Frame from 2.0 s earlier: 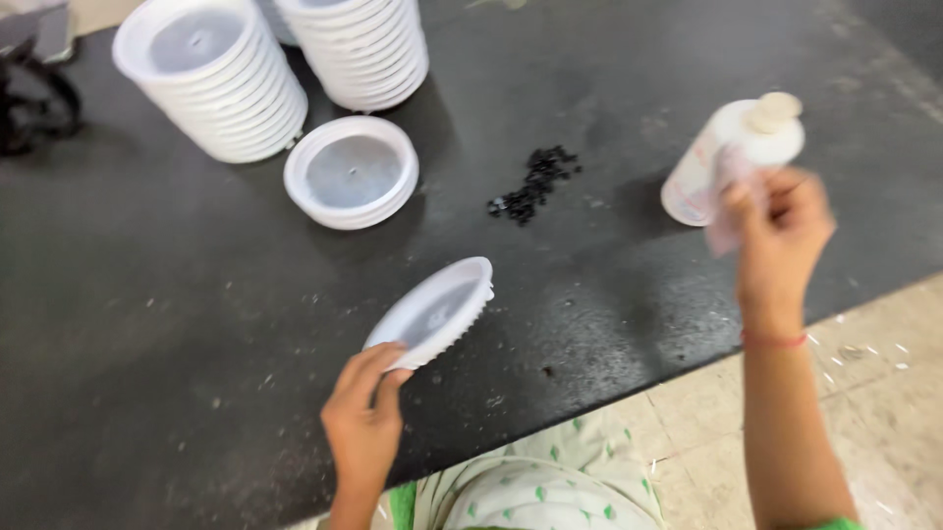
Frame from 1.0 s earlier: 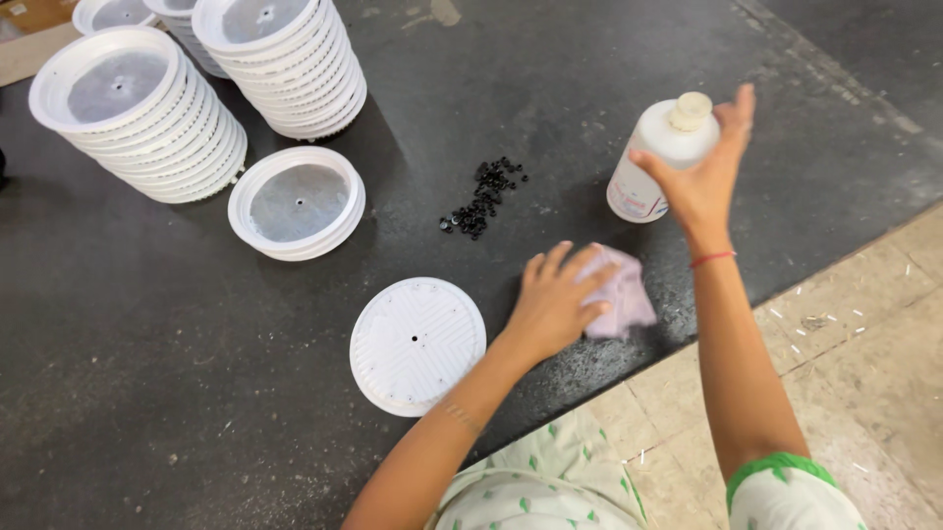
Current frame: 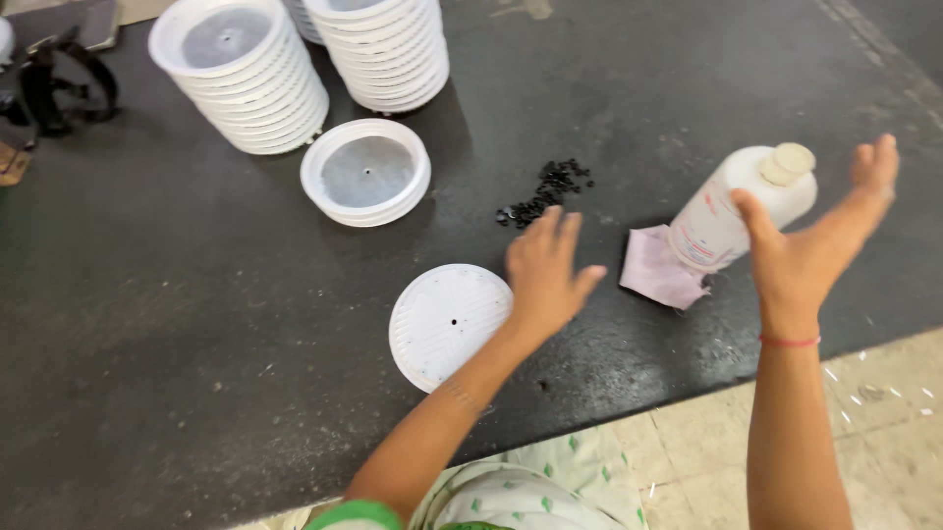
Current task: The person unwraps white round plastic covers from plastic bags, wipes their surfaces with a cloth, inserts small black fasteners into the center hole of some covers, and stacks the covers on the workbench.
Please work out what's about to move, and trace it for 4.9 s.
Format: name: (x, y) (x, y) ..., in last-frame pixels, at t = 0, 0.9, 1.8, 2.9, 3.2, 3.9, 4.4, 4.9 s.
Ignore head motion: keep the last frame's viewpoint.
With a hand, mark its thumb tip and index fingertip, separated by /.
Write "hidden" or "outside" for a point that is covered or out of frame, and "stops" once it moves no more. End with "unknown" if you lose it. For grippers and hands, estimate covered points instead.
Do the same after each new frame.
white round plastic cover: (451, 325) (463, 325) (442, 289) (447, 287) (446, 286) (445, 287) (445, 290) (429, 295)
small black fastener: hidden hidden (512, 215) (443, 279) (445, 277) hidden hidden (426, 296)
left hand: (594, 269)/(566, 216) (414, 340)/(399, 323) (374, 270)/(393, 255) (386, 264)/(403, 251) (387, 264)/(404, 249) (384, 264)/(402, 250) (393, 272)/(399, 253) (414, 252)/(425, 240)
right hand: (735, 202)/(843, 168) (501, 284)/(504, 270) (515, 220)/(520, 216) (449, 282)/(442, 271) (450, 281)/(443, 269) (451, 281)/(435, 215) (457, 285)/(427, 227) (514, 274)/(525, 248)

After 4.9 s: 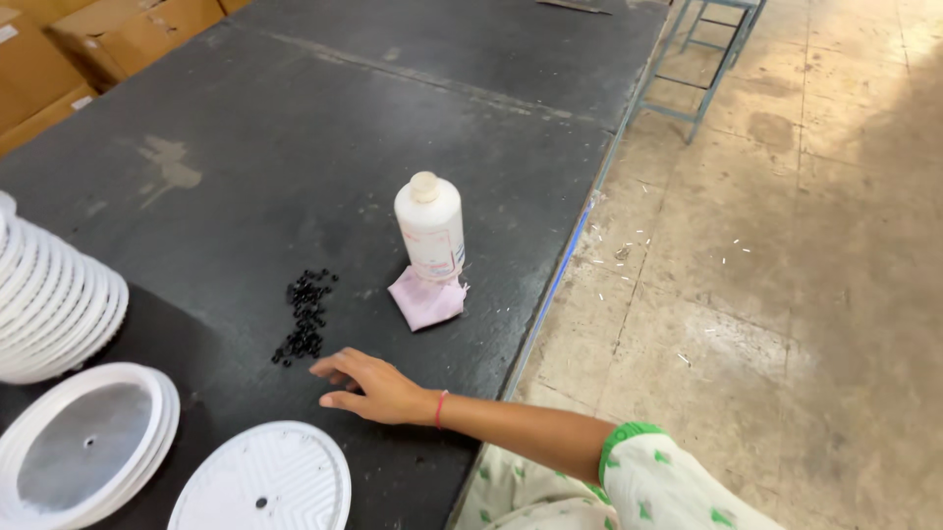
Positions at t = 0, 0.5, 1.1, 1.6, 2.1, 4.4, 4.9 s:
white round plastic cover: (262, 498) (239, 515) (42, 433) (67, 434) (56, 426) stops
left hand: (208, 476)/(216, 452) outside (104, 476)/(104, 445) (132, 466)/(126, 437) (133, 437)/(130, 419) outside outside
right hand: (327, 403)/(319, 373) (346, 395)/(338, 385) stops

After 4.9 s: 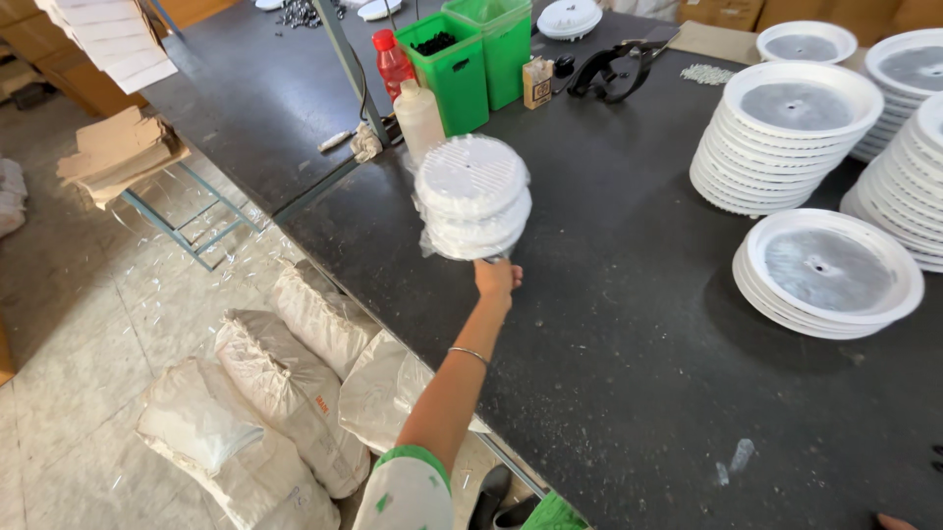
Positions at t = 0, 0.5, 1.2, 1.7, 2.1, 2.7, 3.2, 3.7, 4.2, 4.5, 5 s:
stack of plastic-wrapped white covers: (474, 215) (502, 216) stops
clear plastic bag: (470, 177) (500, 181) (576, 209) (673, 386) (719, 387) (717, 383) (679, 400) (664, 426) (689, 449) (715, 463) (687, 454)
white round plastic cover: hidden hidden hidden (649, 381) (706, 380) (705, 378) (660, 395) (644, 415) (672, 442) (689, 451) (671, 443)
white round plastic cover: (470, 175) (501, 177) (579, 211) (682, 389) (734, 393) (733, 391) (698, 421) hidden hidden hidden hidden
left hand: (507, 253)/(493, 242) (505, 207)/(481, 217) (566, 187)/(529, 170) (728, 303)/(703, 284) (699, 384)/(724, 345) (693, 365)/(703, 359) (660, 331)/(660, 332) (693, 410)/(686, 395) (767, 404)/(765, 403) (761, 408)/(758, 399) (627, 359)/(618, 358)

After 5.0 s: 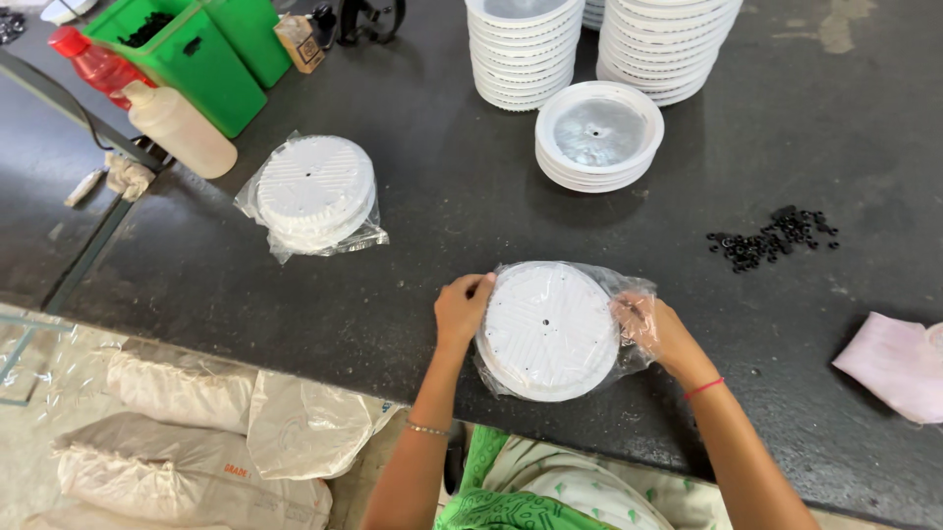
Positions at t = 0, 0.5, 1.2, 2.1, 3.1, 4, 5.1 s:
clear plastic bag: (563, 330) (508, 305) (492, 243) (503, 265) (507, 287) (514, 288) (509, 305)
white round plastic cover: (547, 327) (626, 287) (621, 294) (619, 295) (619, 295) (619, 295) (651, 313)
small black fastener: hidden hidden hidden (730, 278) (627, 285) (625, 287) (655, 307)
left hand: (488, 277)/(482, 280) (430, 251)/(439, 255) (468, 240)/(479, 231) (497, 243)/(503, 232) (539, 243)/(531, 236) (544, 248)/(538, 242) (538, 275)/(573, 266)
right hand: (612, 308)/(614, 309) (702, 305)/(692, 308) (684, 349)/(677, 353) (731, 286)/(732, 276) (637, 291)/(633, 277) (635, 294)/(630, 278) (744, 314)/(744, 291)

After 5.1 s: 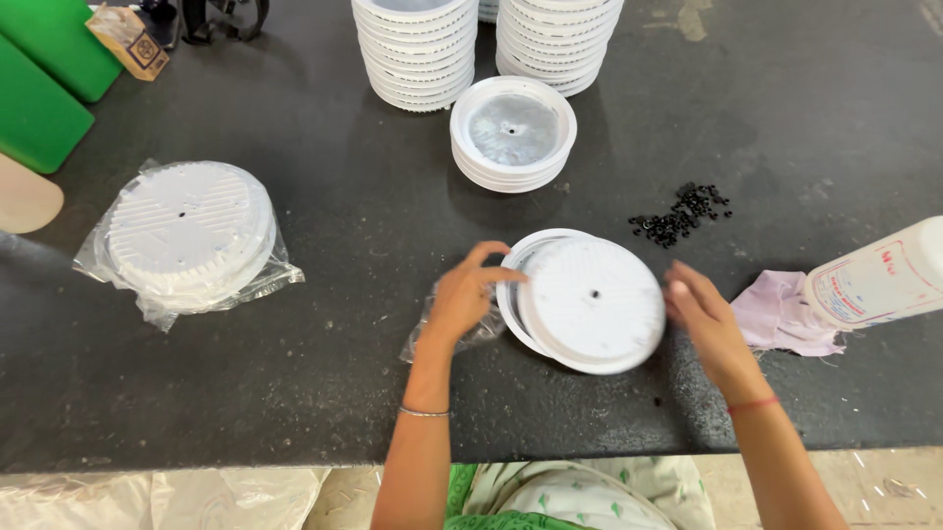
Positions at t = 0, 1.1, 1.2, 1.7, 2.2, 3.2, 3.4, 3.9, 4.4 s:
clear plastic bag: (457, 322) (439, 293) (439, 292) (438, 291) (438, 291) (435, 298) stops
white round plastic cover: (592, 302) (574, 226) (565, 225) (533, 166) (515, 114) stops
white round plastic cover: (536, 289) (536, 289) (536, 289) (536, 289) (536, 289) (536, 289) (536, 289) (573, 291) (564, 277)
left hand: (480, 285)/(516, 271) (437, 242)/(442, 232) (436, 240)/(440, 231) (435, 239)/(439, 230) (438, 240)/(442, 231) (454, 248)/(447, 244) stops
right hand: (676, 288)/(669, 266) (593, 307)/(576, 296) (589, 307)/(568, 293) (557, 232)/(542, 226) (526, 159)/(520, 150) (530, 456)/(520, 437) (528, 460)/(522, 441) (553, 377)/(548, 342) (596, 325)/(589, 307)

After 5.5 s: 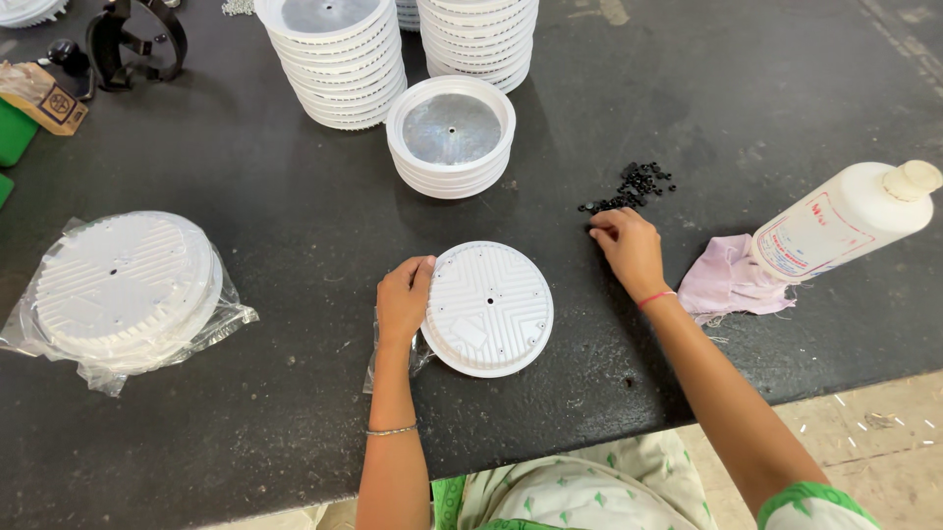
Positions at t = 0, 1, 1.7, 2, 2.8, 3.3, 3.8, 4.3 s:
clear plastic bag: (398, 350) (398, 350) (398, 350) (398, 350) (398, 350) (398, 350) (341, 322) (324, 418)
white round plastic cover: (486, 308) (490, 305) (491, 305) (492, 305) (493, 304) (477, 235) (455, 111) (441, 118)
small black fastener: (589, 225) (492, 299) (491, 298) (492, 299) (476, 274) (464, 256) hidden hidden
left hand: (430, 260)/(428, 261) (431, 258)/(431, 257) (432, 259)/(433, 258) (432, 259)/(433, 258) (433, 259)/(433, 256) (379, 247)/(389, 245) (376, 244)/(363, 243) (396, 368)/(359, 340)
right hand: (594, 230)/(596, 221) (498, 307)/(493, 293) (499, 307)/(492, 294) (496, 298)/(488, 239) (500, 300)/(481, 233) (529, 229)/(514, 221) (462, 156)/(455, 148) (469, 182)/(460, 162)

